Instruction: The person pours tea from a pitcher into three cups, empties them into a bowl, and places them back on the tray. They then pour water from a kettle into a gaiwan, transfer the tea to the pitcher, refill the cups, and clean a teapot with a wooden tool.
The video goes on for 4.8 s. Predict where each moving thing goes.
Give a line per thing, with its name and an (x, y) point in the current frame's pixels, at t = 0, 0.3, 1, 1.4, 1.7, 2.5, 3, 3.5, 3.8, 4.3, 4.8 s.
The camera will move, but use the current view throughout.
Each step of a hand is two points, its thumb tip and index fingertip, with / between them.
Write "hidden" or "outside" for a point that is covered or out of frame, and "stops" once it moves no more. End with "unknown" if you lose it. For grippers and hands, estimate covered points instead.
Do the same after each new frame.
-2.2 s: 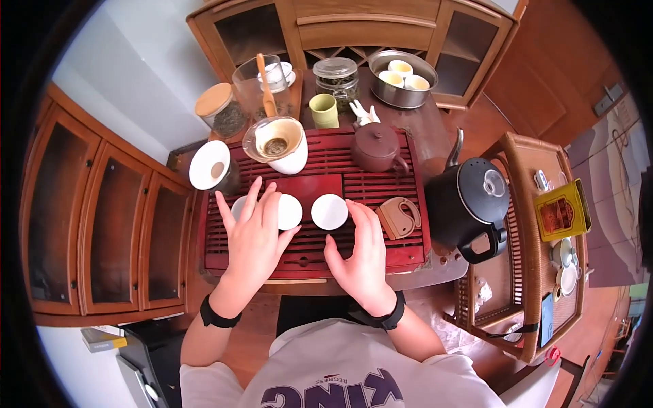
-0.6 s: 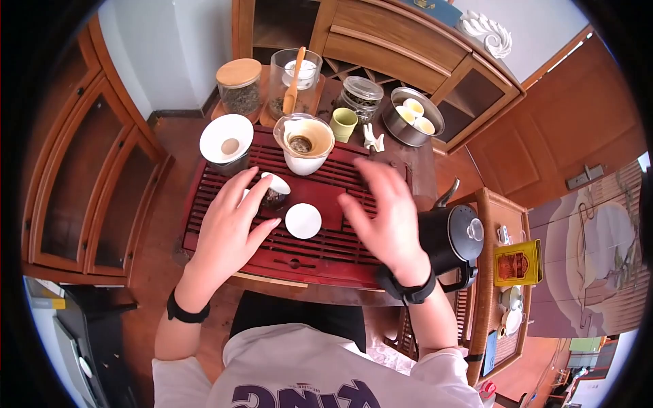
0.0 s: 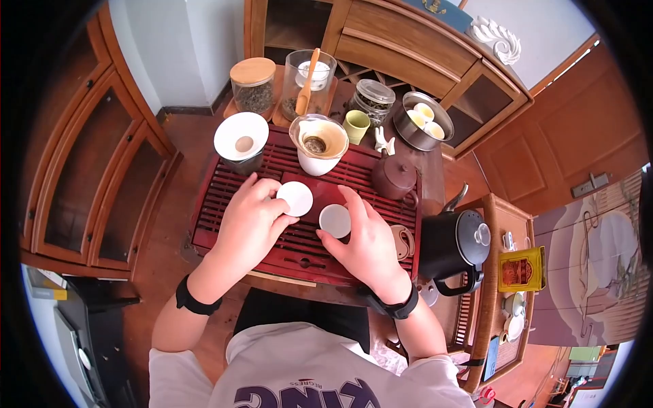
small white teacup: (335, 221) (321, 225) stops
small white teacup: (294, 199) (290, 211) stops
brown clay teapot lid: (399, 170) (399, 170) (399, 170) (399, 170) (399, 170) (399, 170) (399, 170) (399, 170) (386, 180) stops
left hand: (290, 222)/(284, 214) (290, 234)/(284, 227) (286, 243)/(294, 223) (272, 241)/(272, 205) (279, 240)/(261, 188) (281, 234)/(244, 185) stops
right hand: (322, 233)/(342, 187) (311, 243)/(327, 191) (388, 201)/(405, 161) (389, 197)/(406, 162) (399, 172)/(409, 153) (392, 181)/(396, 167) (391, 180)/(397, 168) (390, 184)/(402, 170) (388, 185)/(402, 180) (392, 183)/(404, 185) (395, 180)/(407, 183)

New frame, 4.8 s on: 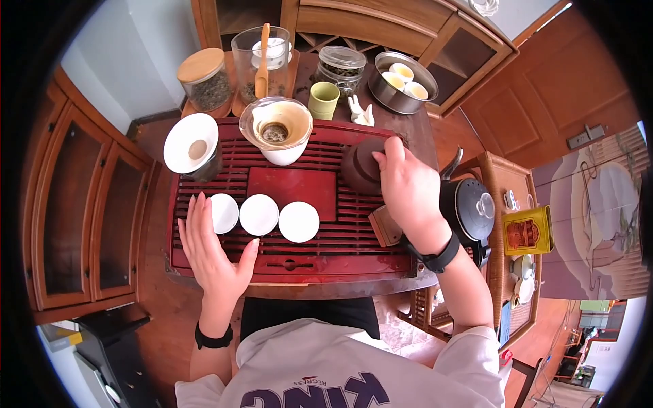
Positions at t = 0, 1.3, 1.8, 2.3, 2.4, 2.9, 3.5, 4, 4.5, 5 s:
brown clay teapot: (363, 168) (363, 168) (363, 168) (363, 168) (363, 168) (363, 168) (370, 164) (352, 102) (320, 90) (295, 77)
brown clay teapot lid: (370, 157) (394, 185) (374, 159) (367, 159) (366, 159) (368, 160) (374, 154) (355, 87) (312, 87) (288, 92)
right hand: (377, 156)/(391, 157) (391, 188)/(400, 183) (378, 158)/(391, 156) (371, 161)/(383, 158) (369, 165)/(382, 150) (361, 191)/(377, 147) (368, 173)/(381, 146) (360, 120)/(370, 76) (343, 119)/(328, 67) (342, 118)/(296, 73)

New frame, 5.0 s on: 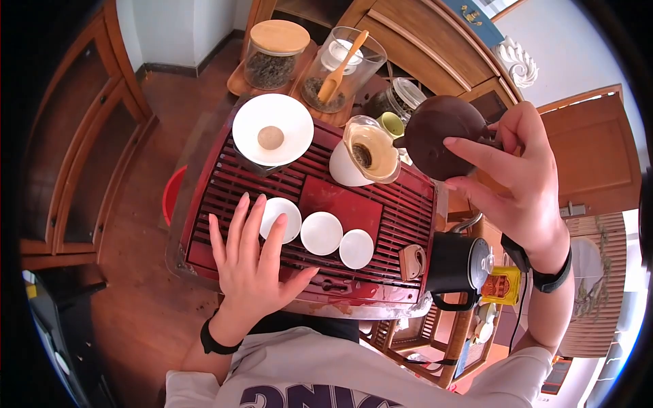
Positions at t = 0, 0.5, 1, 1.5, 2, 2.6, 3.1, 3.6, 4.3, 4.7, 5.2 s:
brown clay teapot: (445, 137) (438, 133) (434, 136) (441, 219) (403, 271) (399, 282) (403, 286) (395, 282) stops
brown clay teapot lid: (433, 146) (424, 149) (420, 150) (450, 214) (406, 267) (401, 281) (409, 284) (410, 283) (392, 227) (408, 224) (420, 232)
left hand: (313, 265)/(282, 214) (312, 266)/(279, 214) (310, 264)/(279, 215) (310, 264)/(281, 213) (324, 292)/(316, 268) (383, 305)/(406, 272) (387, 299)/(406, 262) (389, 299)/(401, 257) (388, 300)/(395, 256) (392, 299)/(403, 259) (390, 302)/(396, 256)
right hand: (461, 190)/(457, 141) (441, 174)/(471, 168) (439, 174)/(476, 179) (436, 238)/(463, 214) (393, 288)/(420, 269) (391, 309)/(415, 287) (404, 300)/(422, 280) (413, 285)/(423, 279) (405, 221)/(397, 223) (430, 218)/(414, 214) (431, 311)/(434, 308)

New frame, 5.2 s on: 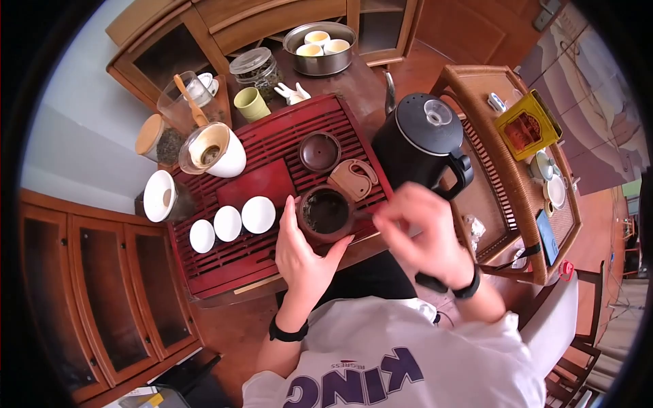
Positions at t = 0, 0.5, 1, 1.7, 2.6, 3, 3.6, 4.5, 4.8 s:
thin wooden tea tool: (365, 238) (365, 237) (376, 261) (357, 221) (362, 225) (363, 216) (358, 251) (368, 246) (356, 259)
right hand: (378, 223)/(377, 218) (367, 265)/(369, 237) (404, 261)/(404, 256) (384, 237)/(386, 228) (373, 234)/(377, 226) (370, 236)/(373, 225) (374, 265)/(373, 253) (386, 264)/(384, 251) (373, 280)/(369, 268)

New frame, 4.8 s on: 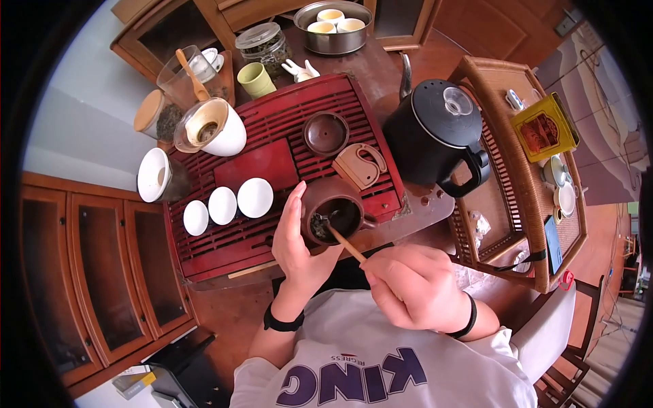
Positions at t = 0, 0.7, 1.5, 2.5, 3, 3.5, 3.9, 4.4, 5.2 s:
brown clay teapot: (331, 212) (330, 213) (329, 213) (327, 221) (222, 200) (159, 217) (146, 205) (122, 192) (121, 187)
thin wooden tea tool: (357, 255) (368, 254) (371, 243) (373, 223) outside (240, 12) (240, 19) outside outside
hinged glass jar lid: (258, 36) (258, 36) (258, 36) (258, 36) (258, 36) (253, 36) (253, 35) (247, 21) (252, 13)
left hand: (346, 227)/(294, 193) (345, 229)/(293, 196) (345, 228)/(290, 194) (344, 242)/(283, 194) (271, 247)/(168, 163) (181, 246)/(126, 200) (166, 227)/(113, 194) (133, 201)/(95, 182) (134, 197)/(93, 181)
right hand: (374, 280)/(371, 267) (387, 261)/(380, 261) (392, 276)/(390, 260) (429, 232)/(415, 216) (256, 16)/outside (257, 51)/(266, 21) (254, 53)/(266, 28) (235, 16)/(265, 9) outside/(268, 6)

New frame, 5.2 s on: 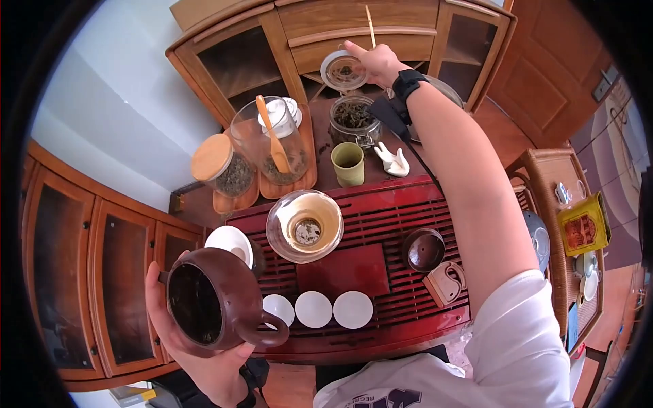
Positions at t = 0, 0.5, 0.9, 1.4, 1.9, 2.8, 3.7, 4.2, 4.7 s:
brown clay teapot: (212, 300) (214, 307) (222, 306) (225, 306) (261, 296) (367, 363) (372, 352) (377, 358) (381, 354)
thin wooden tea tool: (371, 31) (380, 47) (374, 57) (360, 60) (347, 7) (417, 377) (408, 390) (429, 399) (431, 378)
hinged glass jar lid: (344, 70) (342, 69) (343, 96) stops
left hand: (254, 338)/(153, 260) (256, 344)/(155, 268) (264, 345)/(162, 267) (262, 345)/(167, 265) (304, 334)/(194, 252) (378, 370)/(327, 359) (378, 359)/(349, 356) (388, 366)/(340, 356) (387, 360)/(353, 357)
right hand: (342, 45)/(358, 65) (344, 57)/(353, 76) (351, 80)/(356, 85) (362, 95)/(365, 91) (363, 20)/(373, 48) (461, 394)/(452, 384) (436, 394)/(418, 389) (428, 407)/outside (458, 371)/(433, 378)

